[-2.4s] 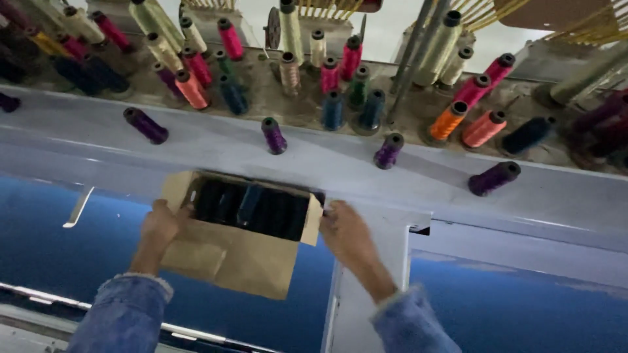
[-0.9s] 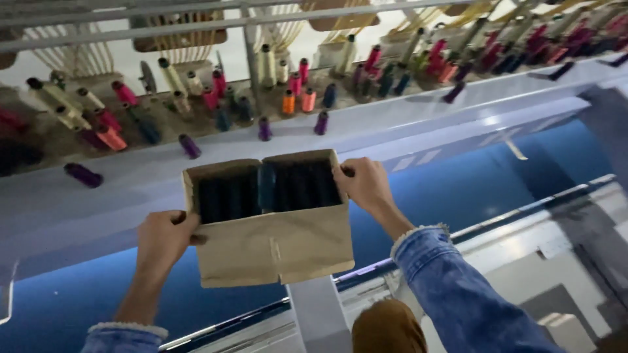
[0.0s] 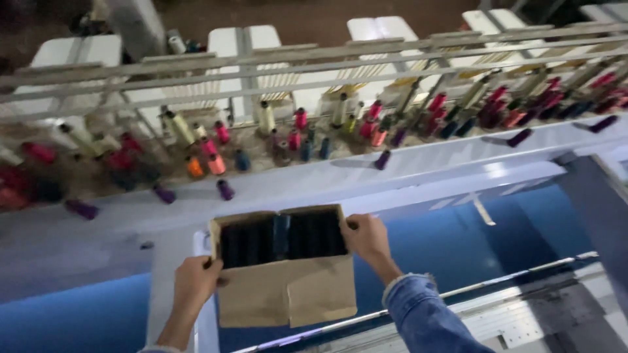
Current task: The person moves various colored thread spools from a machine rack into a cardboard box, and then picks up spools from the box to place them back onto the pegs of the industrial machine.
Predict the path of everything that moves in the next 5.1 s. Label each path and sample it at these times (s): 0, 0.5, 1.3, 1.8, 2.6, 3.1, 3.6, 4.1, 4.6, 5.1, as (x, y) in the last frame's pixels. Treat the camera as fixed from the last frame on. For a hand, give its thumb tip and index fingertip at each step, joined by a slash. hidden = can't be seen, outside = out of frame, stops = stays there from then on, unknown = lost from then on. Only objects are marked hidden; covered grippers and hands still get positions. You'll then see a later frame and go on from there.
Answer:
open cardboard box: (283, 263) (297, 252) (372, 226) (405, 206) (414, 202) stops
dark teal thread spool: (281, 236) (297, 228) (367, 209) (399, 195) (402, 192) (400, 192) (451, 206) (429, 178) (434, 176) (449, 184)
left hand: (219, 258)/(218, 271) (242, 253)/(239, 264) (323, 229)/(323, 239) (365, 210)/(365, 217) (394, 218)/(383, 212) (398, 218)/(389, 214) (457, 217)/(440, 203) (438, 176)/(418, 175) (439, 170)/(423, 173) (472, 173)/(437, 180)
right hand: (343, 219)/(356, 231) (357, 231)/(362, 242) (407, 204)/(408, 211) (433, 187)/(430, 188) (413, 205)/(405, 200) (394, 204)/(393, 194) (457, 206)/(445, 194) (447, 202)/(437, 210) (453, 188)/(443, 177) (459, 188)/(454, 189)

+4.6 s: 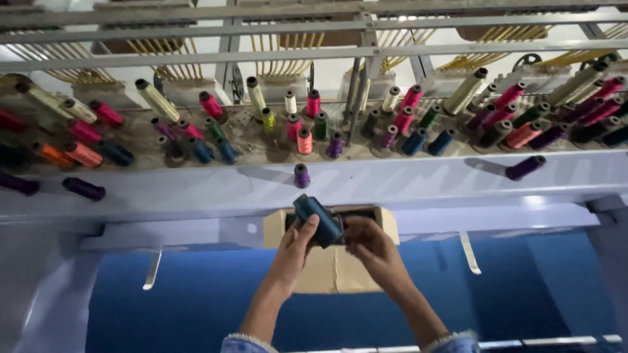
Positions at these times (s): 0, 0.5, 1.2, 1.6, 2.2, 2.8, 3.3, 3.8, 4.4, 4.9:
dark teal thread spool: (318, 221) (313, 244) (316, 202) (327, 194) (325, 194) (313, 199) (309, 170) (311, 167) (326, 134) (331, 143)
purple thread spool: (336, 146) (336, 146) (336, 146) (336, 146) (336, 146) (336, 146) (336, 146) (336, 146) (364, 158) (354, 192)
left hand: (312, 217)/(317, 209) (322, 243)/(311, 230) (315, 201)/(325, 201) (325, 181)/(335, 198) (312, 181)/(338, 190) (311, 182)/(312, 192) (304, 167)/(324, 183) (320, 172)/(301, 163) (327, 149)/(317, 131) (318, 162)/(328, 170)
right hand: (351, 242)/(341, 222) (341, 250)/(337, 248) (349, 225)/(343, 221) (349, 217)/(349, 208) (339, 224)/(339, 212) (360, 221)/(357, 225) (341, 268)/(336, 272) (341, 165)/(335, 152) (351, 174)/(356, 157) (345, 205)/(351, 174)

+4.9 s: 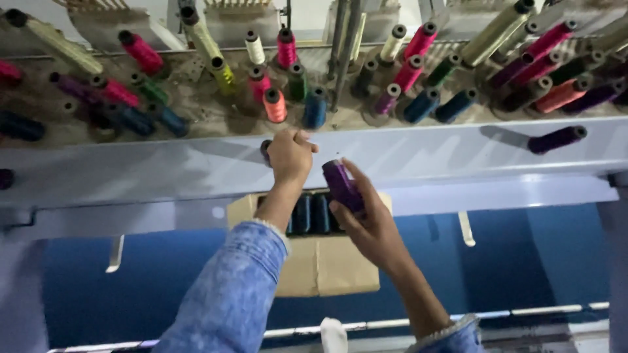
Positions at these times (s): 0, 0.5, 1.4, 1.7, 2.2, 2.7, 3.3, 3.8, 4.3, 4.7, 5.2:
purple thread spool: (342, 186) (344, 259) (354, 320) outside (428, 226) (319, 175) (334, 191) (536, 263) (456, 242) (434, 259) (398, 302)
left hand: (299, 132)/(312, 143) (308, 197)/(323, 198) (324, 208)/(336, 200) (311, 199)/(324, 194) (309, 187)/(318, 191) (335, 191)/(320, 183) (318, 168)/(323, 158) (276, 209)/(284, 201) (251, 213)/(257, 208) (282, 219)/(296, 228) (370, 245)/(371, 252)
right hand: (331, 205)/(340, 161) (347, 275)/(356, 226) (373, 303)/(367, 281) (411, 338)/(401, 315) (452, 209)/(459, 185) (325, 164)/(346, 100) (351, 196)/(351, 191) (539, 230)/(517, 207) (443, 251)/(443, 224) (416, 274)/(415, 242) (384, 332)/(375, 286)

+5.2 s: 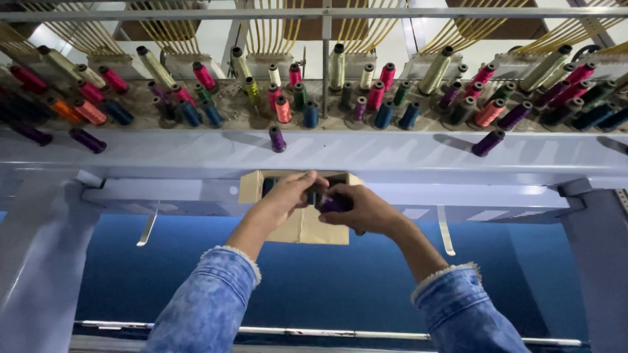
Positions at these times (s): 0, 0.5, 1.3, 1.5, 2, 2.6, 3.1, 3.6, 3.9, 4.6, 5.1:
open cardboard box: (302, 206) (302, 206) (302, 206) (303, 201) (303, 214) (300, 210) (366, 236) (442, 247) (476, 224) (502, 206) (492, 212)
purple thread spool: (335, 204) (324, 198) (345, 258) (356, 220) (364, 144) stops
dark teal thread spool: hidden hidden hidden hidden hidden hidden hidden hidden hidden (501, 200) (515, 199)
left hand: (320, 168)/(324, 182) (318, 179)/(313, 187) (270, 226)/(255, 210) (262, 236)/(251, 227) (270, 212)/(256, 224) (291, 217)/(276, 219) (352, 242)/(337, 232) (430, 254)/(412, 249) (469, 233)/(441, 232) (497, 211)/(497, 214) (485, 218)/(472, 217)
right hand: (323, 220)/(325, 202) (309, 214)/(313, 190) (336, 262)/(341, 236) (357, 223)/(360, 197) (367, 146)/(367, 129) (393, 221)/(392, 201) (461, 270)/(463, 250) (526, 264)/(531, 240) (556, 232)/(548, 210) (505, 201)/(502, 180) (514, 197)/(519, 193)

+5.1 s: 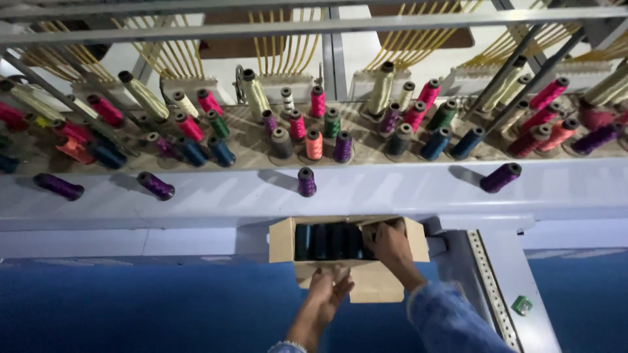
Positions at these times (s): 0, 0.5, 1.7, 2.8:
dark teal thread spool: (371, 239) (366, 301) outside outside
left hand: (333, 265)/(328, 262) (357, 272)/(369, 293) outside outside
right hand: (369, 238)/(376, 232) (375, 337)/(390, 306) outside outside

